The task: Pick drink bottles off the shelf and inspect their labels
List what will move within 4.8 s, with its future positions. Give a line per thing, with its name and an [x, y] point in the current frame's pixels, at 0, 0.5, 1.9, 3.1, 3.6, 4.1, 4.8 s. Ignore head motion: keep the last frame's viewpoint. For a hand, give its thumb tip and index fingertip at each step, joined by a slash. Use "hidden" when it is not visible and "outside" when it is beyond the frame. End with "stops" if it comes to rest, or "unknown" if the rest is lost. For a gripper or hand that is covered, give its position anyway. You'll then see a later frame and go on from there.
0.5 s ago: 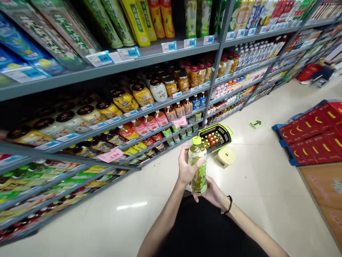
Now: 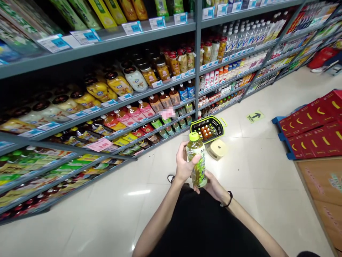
light green tea bottle with lime cap: [197, 161] [211, 153] [225, 84] [231, 73] [221, 93] [222, 78] [222, 86]
left hand: [201, 155]/[193, 144] [213, 145]/[206, 138] [233, 74]/[221, 74] [231, 51]/[226, 50] [210, 87]/[216, 83] [201, 76]/[204, 71] [199, 80]/[207, 75]
right hand: [203, 171]/[194, 174] [218, 164]/[210, 164] [228, 96]/[233, 91] [235, 90]/[232, 86] [247, 66]/[228, 78] [240, 72]/[232, 76] [238, 97]/[236, 86]

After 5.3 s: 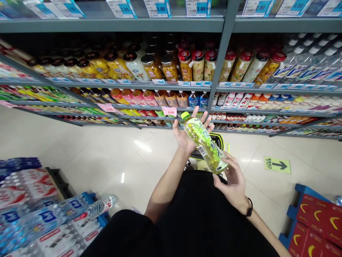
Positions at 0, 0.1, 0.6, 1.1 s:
light green tea bottle with lime cap: [204, 143] [210, 141] [210, 142] [212, 142]
left hand: [179, 117]/[199, 108] [183, 118]/[199, 110] [189, 121]/[201, 116] [199, 124]/[206, 128]
right hand: [215, 173]/[221, 159] [223, 168]/[229, 152] [233, 159]/[218, 156] [236, 155]/[218, 156]

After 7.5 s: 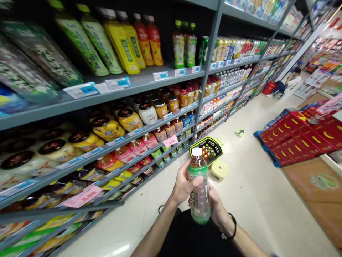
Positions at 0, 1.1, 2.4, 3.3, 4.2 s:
dark green tea bottle with white cap: [199, 187] [256, 203] [242, 194] [244, 195] [239, 186]
left hand: [203, 178]/[201, 162] [281, 211]/[261, 183] [228, 168]/[232, 168] [231, 175]/[231, 173] unknown
right hand: [209, 188]/[194, 183] [271, 218]/[247, 212] [264, 207]/[245, 213] [257, 218]/[261, 197] [255, 190]/[245, 205]

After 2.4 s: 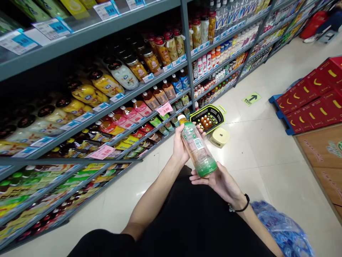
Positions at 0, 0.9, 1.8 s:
dark green tea bottle with white cap: [197, 148] [201, 149] [202, 142]
right hand: [215, 160]/[196, 164] [214, 170]/[222, 152] [217, 146]/[207, 159]

